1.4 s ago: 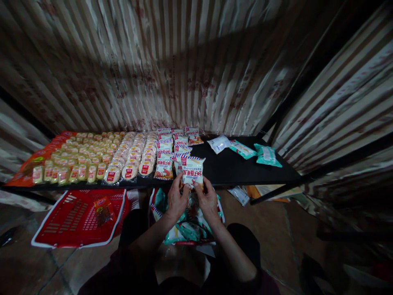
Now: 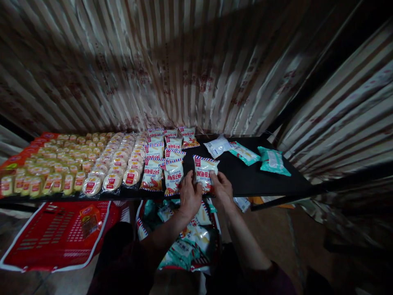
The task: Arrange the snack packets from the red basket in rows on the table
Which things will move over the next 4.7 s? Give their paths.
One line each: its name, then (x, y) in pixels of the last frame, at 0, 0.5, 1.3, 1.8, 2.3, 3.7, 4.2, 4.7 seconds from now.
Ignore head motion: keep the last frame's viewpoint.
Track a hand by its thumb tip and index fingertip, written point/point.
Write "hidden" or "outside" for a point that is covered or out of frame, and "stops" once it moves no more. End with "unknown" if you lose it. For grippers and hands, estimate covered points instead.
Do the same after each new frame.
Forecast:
white snack packet with striped edges: (206, 173) (203, 163) (201, 153) (199, 147) (197, 143) (191, 141) stops
left hand: (199, 184)/(193, 171) (201, 184)/(199, 166) (200, 175)/(197, 159) (201, 169)/(197, 154) (200, 165)/(196, 151) (200, 162)/(194, 149) stops
right hand: (212, 171)/(209, 170) (208, 161)/(207, 162) (205, 157)/(207, 154) (201, 150)/(204, 149) (199, 147)/(201, 145) (194, 144)/(196, 141) (193, 145)/(198, 137) (193, 144)/(197, 137)

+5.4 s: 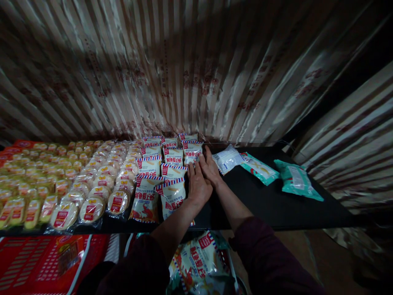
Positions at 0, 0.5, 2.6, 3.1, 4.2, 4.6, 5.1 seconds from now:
white snack packet with striped edges: (193, 153) (193, 154) (191, 162) stops
white snack packet with striped edges: (198, 260) (198, 260) (196, 260) (194, 266) (196, 247) stops
left hand: (205, 182)/(197, 163) (205, 184)/(198, 164) (158, 294)/(168, 278) outside/(162, 283) outside/(160, 278) outside/(160, 279) outside/(158, 280)
right hand: (200, 154)/(204, 146) (205, 155)/(207, 149) outside/(190, 292) outside (212, 283)/(218, 256) (198, 252)/(202, 251) (202, 258)/(205, 259)

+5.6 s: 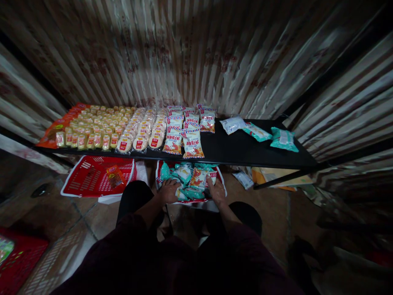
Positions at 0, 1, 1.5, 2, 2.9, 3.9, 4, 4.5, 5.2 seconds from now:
white snack packet with striped edges: (203, 179) (202, 179) (202, 179) (203, 180) (202, 173) (196, 176) (196, 176) (196, 177) (195, 171)
left hand: (176, 200)/(181, 186) (179, 198)/(181, 184) (179, 198)/(181, 184) (177, 197)/(181, 185) (185, 183)/(186, 175) (188, 173)/(187, 172) (188, 174)/(186, 172) (186, 176)/(184, 176) (187, 179)/(185, 178)
right hand: (209, 177)/(210, 182) (208, 177)/(210, 181) (209, 176)/(210, 181) (209, 177)/(210, 182) (207, 170)/(209, 172) (207, 172)/(205, 173) (207, 172)/(205, 173) (209, 165)/(209, 170) (199, 173)/(198, 171)

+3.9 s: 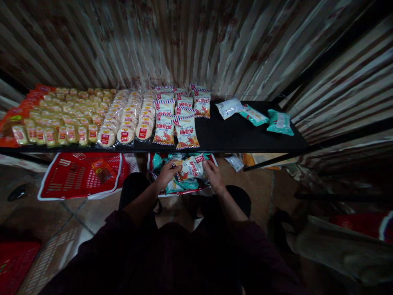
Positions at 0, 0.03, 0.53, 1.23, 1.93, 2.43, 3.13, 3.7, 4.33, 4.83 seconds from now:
left hand: (183, 166)/(181, 163) (182, 166)/(181, 163) (181, 170)/(179, 169) (182, 173)/(179, 171) (183, 169)/(181, 168) unknown
right hand: (203, 163)/(200, 163) (203, 163)/(200, 163) (205, 155)/(205, 161) (195, 166)/(194, 163) (192, 171)/(192, 165) (193, 174)/(193, 165) (198, 174)/(198, 165) (197, 179)/(196, 169) stops

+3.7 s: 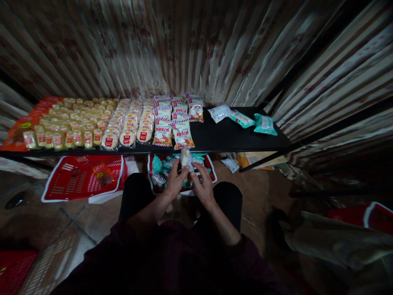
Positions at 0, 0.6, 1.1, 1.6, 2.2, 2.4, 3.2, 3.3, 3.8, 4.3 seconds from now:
white snack packet with striped edges: (186, 161) (181, 165) (182, 165) (181, 165) (188, 165) (194, 163) (206, 152) (207, 151) (209, 138) (210, 125)
left hand: (188, 167)/(184, 160) (181, 165)/(179, 160) (182, 164)/(180, 161) (183, 164)/(181, 161) (184, 164)/(186, 158) (187, 164)/(188, 159) (197, 163)/(198, 153) (198, 162)/(200, 151) (199, 151)/(203, 140) (203, 141)/(202, 130)
right hand: (193, 173)/(191, 165) (192, 170)/(193, 161) (192, 172)/(193, 163) (192, 173)/(192, 162) (193, 174)/(194, 162) (190, 175)/(197, 163) (209, 160)/(210, 154) (211, 157)/(210, 152) (215, 142)/(216, 138) (214, 130)/(215, 127)

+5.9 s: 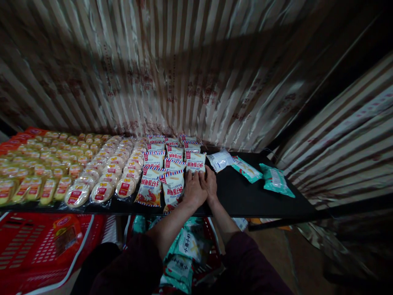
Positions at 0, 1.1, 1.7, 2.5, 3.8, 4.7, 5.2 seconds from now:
white snack packet with striped edges: (173, 190) (173, 190) (173, 190) (173, 183) (178, 181) (177, 184) (176, 183)
white snack packet with striped edges: (150, 188) (150, 188) (150, 188) (150, 188) (150, 188) (151, 181) (150, 178)
left hand: (203, 179)/(198, 172) (204, 181)/(197, 170) (204, 181)/(197, 170) (180, 203)/(185, 189) (173, 201)/(176, 185) (157, 194)/(149, 179) (154, 188)/(145, 176)
right hand: (202, 172)/(203, 166) (199, 164)/(202, 159) (199, 166)/(202, 160) (199, 187)/(200, 176) (180, 187)/(185, 180) (179, 182)/(185, 177) (179, 182)/(183, 177)

